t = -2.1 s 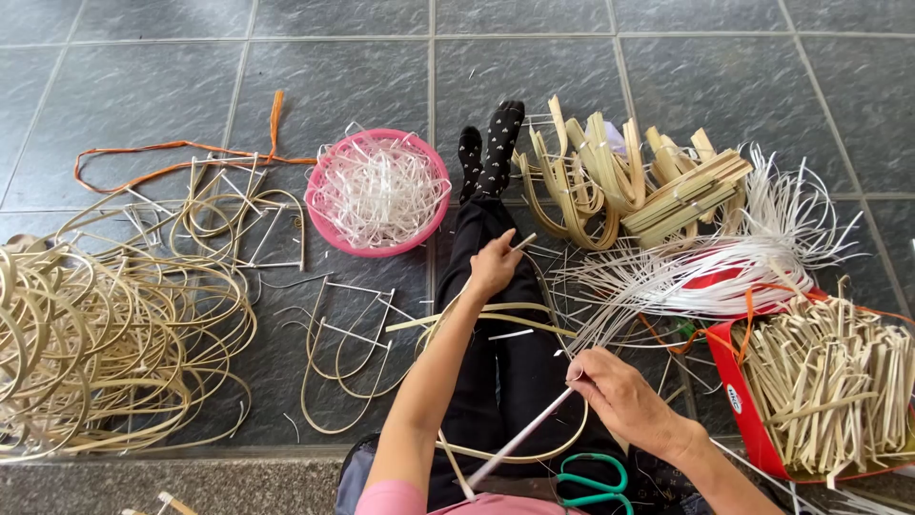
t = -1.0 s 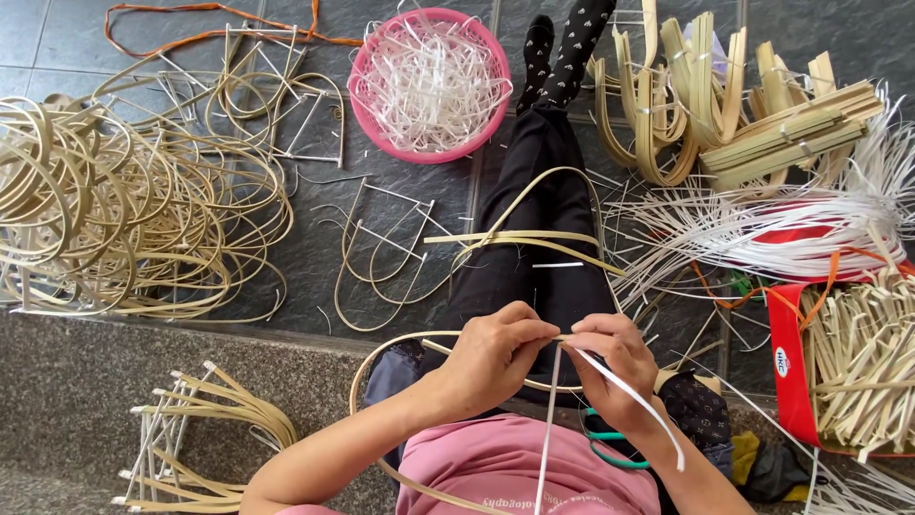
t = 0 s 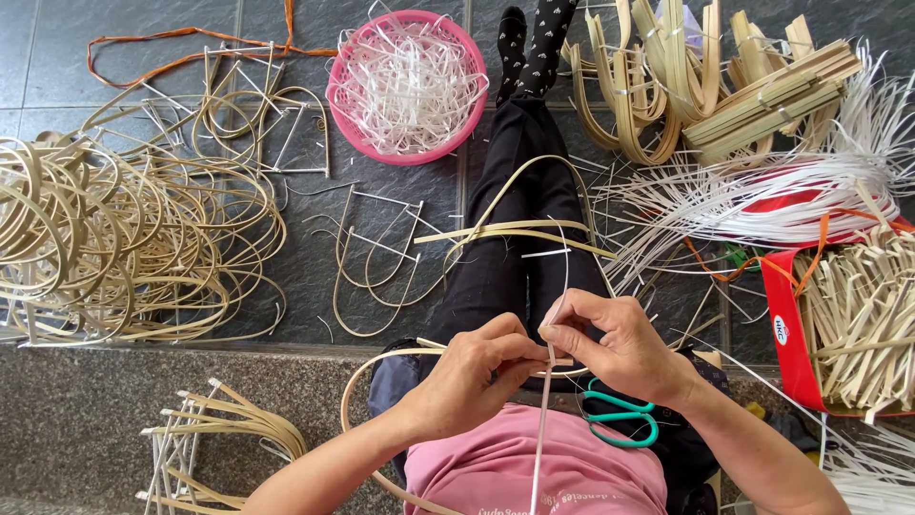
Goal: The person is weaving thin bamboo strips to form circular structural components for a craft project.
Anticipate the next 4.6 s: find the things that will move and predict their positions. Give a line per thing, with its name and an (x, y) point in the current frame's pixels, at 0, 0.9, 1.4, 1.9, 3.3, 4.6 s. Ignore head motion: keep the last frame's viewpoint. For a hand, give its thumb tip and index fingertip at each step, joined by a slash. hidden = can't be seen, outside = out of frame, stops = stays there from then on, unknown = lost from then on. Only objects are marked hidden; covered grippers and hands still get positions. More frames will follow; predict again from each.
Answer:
bamboo hoop with white crossbar: (347, 401) (342, 406) (341, 410) (337, 410) (351, 402) (376, 403)
white binding strip: (560, 300) (574, 340) (636, 401) (582, 342) (530, 320) (542, 305)
left hand: (536, 368)/(546, 358) (539, 373)/(551, 361) (523, 383)/(558, 353) (518, 373)/(549, 348) (496, 320)/(520, 300) (514, 310)/(531, 296)
right hand: (547, 332)/(548, 335) (565, 348)/(570, 359) (579, 383)/(583, 388) (568, 352)/(577, 378) (551, 343)/(537, 343) (555, 319)/(554, 317)

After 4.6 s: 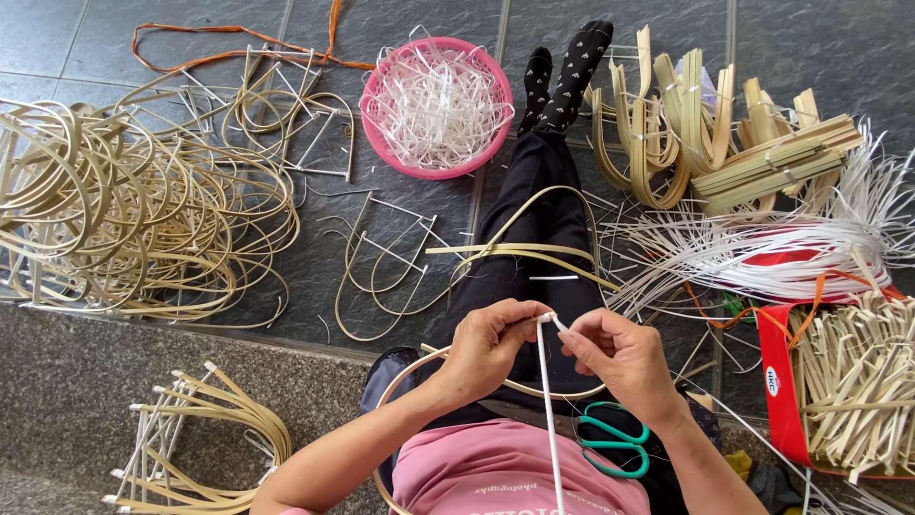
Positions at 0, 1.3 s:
bamboo hoop with white crossbar: (386, 401) (367, 397)
left hand: (530, 325)/(548, 313) (544, 338)/(559, 329)

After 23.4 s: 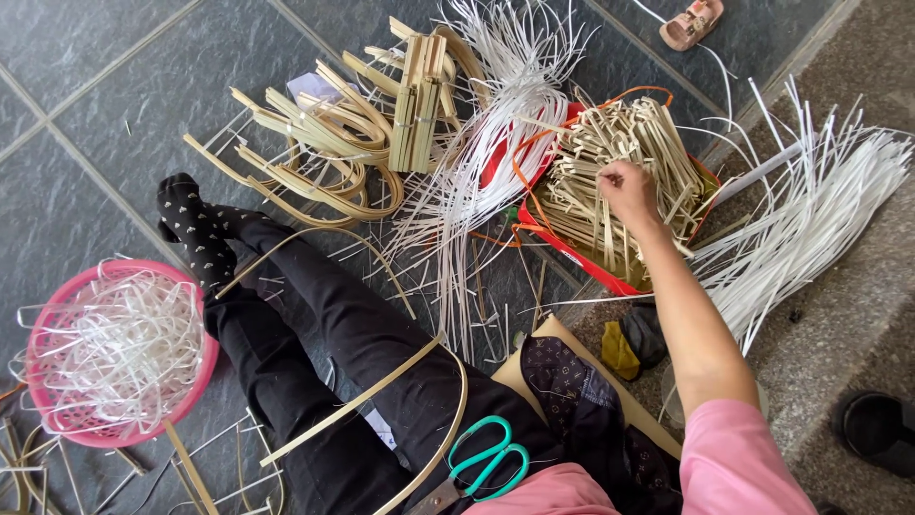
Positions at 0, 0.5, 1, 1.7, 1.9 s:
short bamboo stick: (589, 175) (598, 165) (524, 215) (312, 478) (324, 509)
right hand: (596, 183)/(598, 181) (620, 165)/(617, 156) (575, 174)/(566, 167) (358, 421)/(350, 426) (343, 471)/(339, 466)

